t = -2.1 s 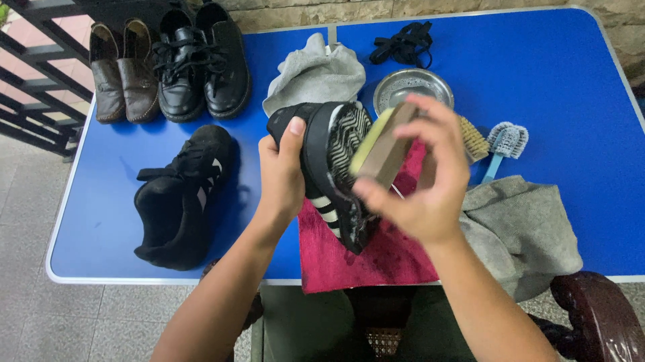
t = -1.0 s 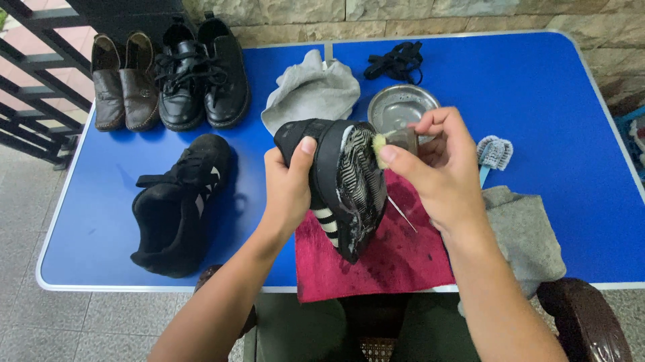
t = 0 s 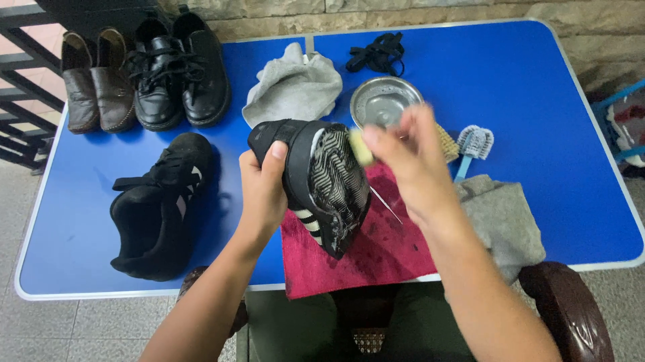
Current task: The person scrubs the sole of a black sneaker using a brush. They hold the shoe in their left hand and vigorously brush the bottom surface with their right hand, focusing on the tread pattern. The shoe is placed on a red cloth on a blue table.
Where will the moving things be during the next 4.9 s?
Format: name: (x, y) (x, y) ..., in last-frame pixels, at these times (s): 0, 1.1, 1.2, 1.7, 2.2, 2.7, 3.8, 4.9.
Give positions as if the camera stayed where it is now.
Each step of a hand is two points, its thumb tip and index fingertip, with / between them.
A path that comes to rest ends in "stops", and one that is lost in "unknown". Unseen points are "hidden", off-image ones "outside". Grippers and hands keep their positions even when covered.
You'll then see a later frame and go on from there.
black sneaker with white stripes: (322, 183) (309, 175) (313, 177) (317, 174) (338, 243) (341, 248) stops
large wooden brush with yellow bristles: (375, 144) (352, 178) (351, 177) (359, 204) (382, 168) (384, 189) (372, 199) (391, 208)
left hand: (281, 137)/(288, 163) (266, 126)/(272, 145) (263, 126)/(267, 141) (293, 143)/(292, 174) (330, 155)/(335, 182) (351, 164)/(340, 187) (344, 168)/(336, 185) (350, 180)/(343, 203)
right hand: (366, 129)/(397, 124) (327, 191)/(382, 168) (321, 198)/(383, 169) (323, 250)/(385, 202) (370, 206)/(397, 155) (363, 222)/(401, 178) (355, 234)/(366, 178) (372, 254)/(386, 180)

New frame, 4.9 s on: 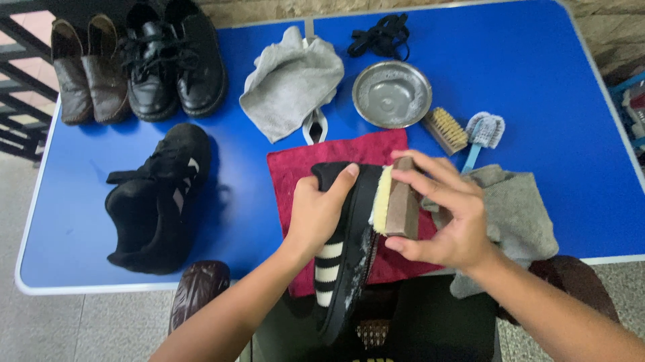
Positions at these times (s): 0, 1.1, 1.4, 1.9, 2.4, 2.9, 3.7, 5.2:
black sneaker with white stripes: (345, 241) (329, 229) stops
large wooden brush with yellow bristles: (396, 199) (365, 198) (364, 200) (347, 261) (361, 224) (366, 233) (364, 234) (365, 229)
left hand: (353, 170)/(345, 194) (322, 140)/(317, 164) (323, 141)/(318, 164) (321, 144)/(318, 167) (323, 139)/(320, 165) (323, 141)/(318, 165) (327, 142)/(321, 166) (326, 144)/(322, 169)
right hand: (376, 249)/(390, 170) (353, 224)/(391, 208) (351, 226)/(389, 209) (343, 305)/(373, 266) (354, 254)/(387, 230) (368, 271)/(388, 237) (369, 273)/(383, 242) (372, 264)/(382, 235)

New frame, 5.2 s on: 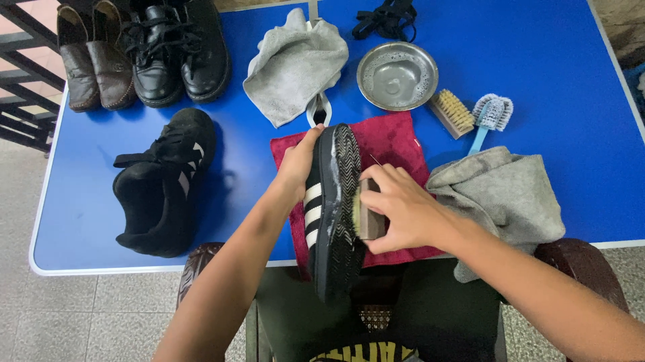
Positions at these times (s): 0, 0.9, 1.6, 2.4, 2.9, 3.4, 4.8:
black sneaker with white stripes: (332, 209) (334, 211) (336, 211) (330, 205) (334, 192) (333, 184) (331, 183)
large wooden brush with yellow bristles: (368, 210) (375, 207) (376, 205) (389, 183) (397, 170) (404, 167) (379, 159)
left hand: (328, 125)/(325, 152) (320, 123)/(317, 150) (321, 126)/(316, 150) (287, 100)/(319, 126) (289, 109)/(329, 120) (269, 107)/(312, 109) (285, 117)/(300, 137)
right hand: (374, 245)/(384, 216) (382, 242)/(386, 214) (380, 238)/(389, 211) (386, 219)/(406, 193) (387, 205)/(407, 178) (373, 211)/(420, 155) (351, 188)/(415, 141)

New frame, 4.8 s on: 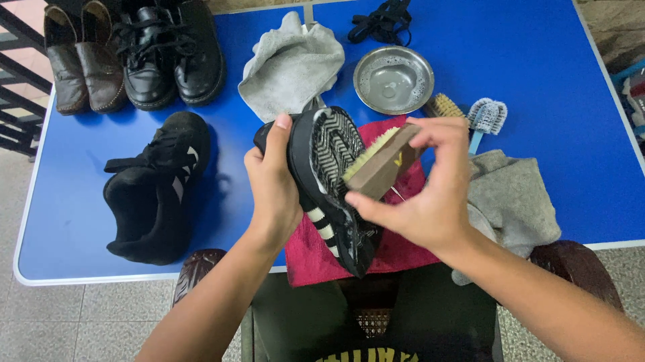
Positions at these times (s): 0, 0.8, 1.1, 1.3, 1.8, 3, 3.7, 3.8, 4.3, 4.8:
large wooden brush with yellow bristles: (381, 162) (393, 156) (397, 167) (398, 151) (398, 163) (407, 160) (404, 147) (413, 140) (413, 139) (405, 161)
left hand: (284, 119)/(299, 139) (288, 120)/(294, 147) (284, 113)/(289, 147) (282, 112)/(292, 137) (285, 111)/(301, 127) (289, 109)/(306, 141) (290, 113)/(326, 125) (287, 117)/(322, 126) (290, 117)/(326, 125) (297, 118)/(326, 129)
right hand: (352, 191)/(417, 143) (367, 179)/(420, 134) (371, 198)/(431, 147) (374, 171)/(427, 143) (376, 185)/(427, 159) (389, 201)/(436, 151) (384, 185)/(430, 143) (389, 178)/(444, 137) (382, 174)/(439, 144) (382, 202)/(436, 155)

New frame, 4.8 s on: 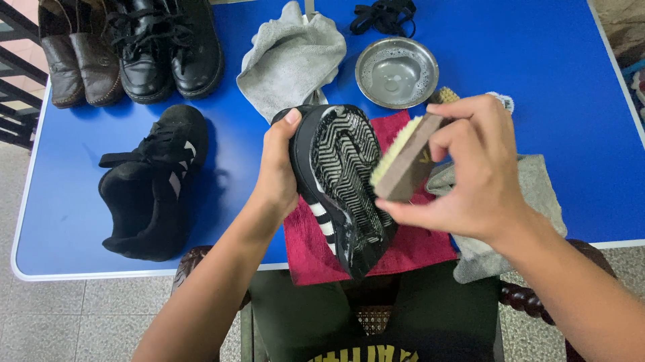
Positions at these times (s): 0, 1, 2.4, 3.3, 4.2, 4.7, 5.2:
black sneaker with white stripes: (340, 186) (342, 190) (341, 190) (346, 195) (347, 194) (341, 187) (344, 217)
large wooden brush with yellow bristles: (407, 158) (425, 118) (419, 128) (454, 92) (431, 123) (405, 122) (398, 126)
left hand: (294, 112)/(325, 124) (297, 117)/(316, 135) (297, 116)/(308, 137) (311, 126)/(320, 147) (313, 123)/(325, 141) (297, 105)/(308, 126) (325, 125)/(339, 145)
right hand: (382, 200)/(440, 151) (392, 159)/(466, 111) (393, 179)/(469, 117) (402, 137)/(505, 101) (392, 182)/(480, 126) (387, 172)/(455, 119) (378, 174)/(449, 113)

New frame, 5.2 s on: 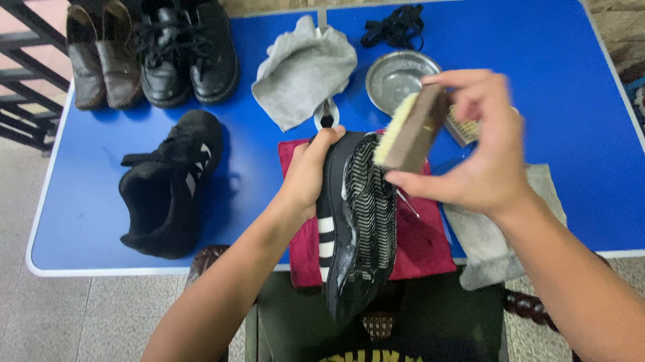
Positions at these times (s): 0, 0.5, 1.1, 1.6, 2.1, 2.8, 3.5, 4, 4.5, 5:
black sneaker with white stripes: (356, 218) (360, 213) (359, 213) (359, 213) (357, 216) (362, 214) (356, 213) (356, 211) (333, 189) (334, 186)
large wooden brush with yellow bristles: (411, 131) (416, 132) (423, 125) (410, 128) (378, 164) (393, 146) (369, 199) (394, 146) (372, 207) (380, 184)
left hand: (340, 129)/(352, 149) (336, 128)/(338, 151) (340, 132)/(337, 155) (342, 130)/(338, 153) (337, 131)/(335, 154) (338, 132)/(331, 158) (327, 129)/(329, 151) (328, 125)/(339, 147) (287, 109)/(305, 125) (283, 109)/(304, 125)
right hand: (391, 175)/(460, 119) (390, 144)/(441, 122) (400, 140)/(454, 110) (381, 158)/(447, 123) (374, 201)/(410, 161) (390, 168)/(430, 124) (383, 233)/(405, 169) (387, 180)/(430, 146) (375, 247)/(398, 209) (372, 223)/(403, 192)

